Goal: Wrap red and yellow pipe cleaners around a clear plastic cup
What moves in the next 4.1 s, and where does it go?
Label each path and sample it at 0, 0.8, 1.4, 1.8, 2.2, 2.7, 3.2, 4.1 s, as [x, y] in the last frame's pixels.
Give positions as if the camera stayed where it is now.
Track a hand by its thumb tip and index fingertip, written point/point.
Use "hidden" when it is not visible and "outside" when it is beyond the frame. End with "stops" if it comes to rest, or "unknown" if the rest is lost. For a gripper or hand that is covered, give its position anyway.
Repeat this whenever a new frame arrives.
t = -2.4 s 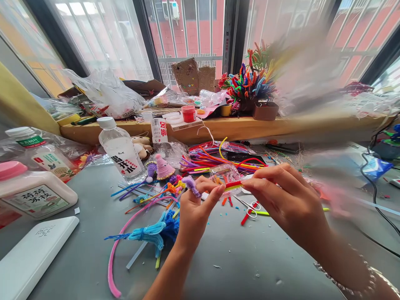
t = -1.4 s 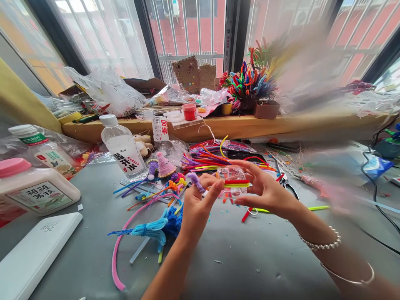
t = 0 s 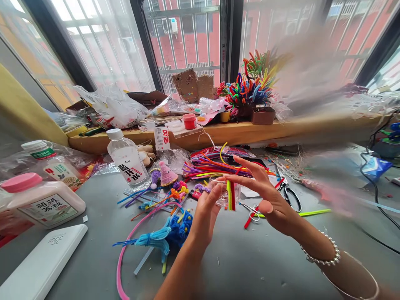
clear plastic cup with red and yellow strips: [227, 193] [222, 184] [222, 183] [223, 186] [218, 186] [216, 188] [218, 189] [219, 190]
long neon yellow pipe cleaner: [302, 214] [282, 216] [286, 193] [280, 220] [250, 222] [244, 224] [242, 220] [255, 229]
left hand: [220, 183]/[227, 175] [213, 178]/[219, 175] [213, 178]/[214, 172] [216, 180]/[220, 173] [218, 184]/[213, 171] [219, 186]/[212, 170] [227, 190]/[206, 170] [229, 191]/[212, 171]
right hand: [267, 215]/[227, 179] [278, 216]/[271, 214] [293, 204]/[278, 198] [278, 179]/[267, 175] [232, 194]/[234, 179] [227, 205]/[232, 210] [228, 205]/[233, 211] [230, 205]/[235, 213]

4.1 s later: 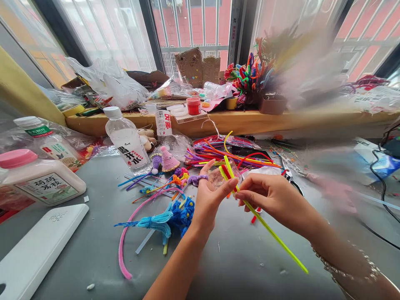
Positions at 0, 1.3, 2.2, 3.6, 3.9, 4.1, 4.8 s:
clear plastic cup with red and yellow strips: [223, 178] [239, 185] [240, 185] [235, 181] [235, 181] [235, 181] [237, 185]
long neon yellow pipe cleaner: [260, 218] [272, 232] [264, 236] [258, 227] [259, 228] [258, 227] [257, 232]
left hand: [235, 178]/[217, 158] [257, 193]/[233, 166] [260, 194]/[235, 165] [252, 187]/[231, 165] [252, 187]/[230, 164] [251, 187]/[229, 164] [253, 195]/[230, 160]
right hand: [235, 193]/[240, 201] [245, 170]/[246, 179] [247, 167]/[248, 178] [252, 186]/[244, 169] [251, 184]/[242, 168] [251, 185]/[242, 169] [251, 189]/[242, 177]

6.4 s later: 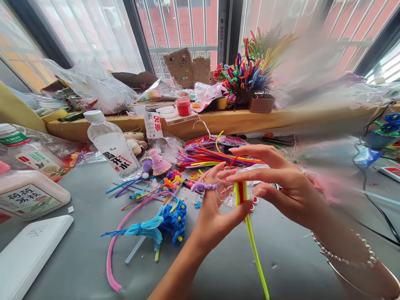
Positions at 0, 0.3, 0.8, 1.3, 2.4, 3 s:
clear plastic cup with red and yellow strips: [233, 193] [231, 190] [234, 194] [222, 180] [237, 183] [227, 174]
long neon yellow pipe cleaner: [251, 238] [250, 239] [256, 244] [256, 210] [303, 178] [271, 146]
left hand: [251, 203]/[226, 166] [249, 199]/[225, 166] [248, 198]/[233, 169] [228, 180]/[208, 164] [232, 182]/[224, 171] [224, 174]/[217, 168]
right hand: [248, 192]/[228, 183] [242, 184]/[231, 176] [238, 185]/[239, 193] [234, 192]/[232, 162] [244, 193]/[230, 169] [250, 160]/[244, 158]

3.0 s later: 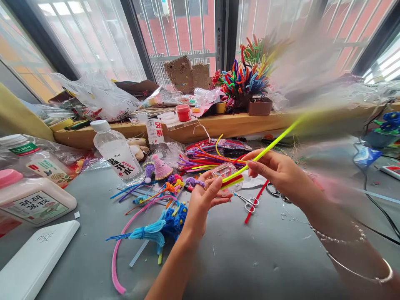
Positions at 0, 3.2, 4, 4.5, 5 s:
clear plastic cup with red and yellow strips: [226, 177] [216, 177] [233, 181] stops
long neon yellow pipe cleaner: [267, 149] [237, 142] [256, 160] [255, 157] [253, 157]
pink hot glue gun: [325, 184] [291, 162] [292, 167] stops
left hand: [223, 177]/[217, 172] [217, 175]/[207, 170] [235, 183]/[221, 175] stops
right hand: [247, 163]/[242, 162] [284, 169]/[287, 169] unknown

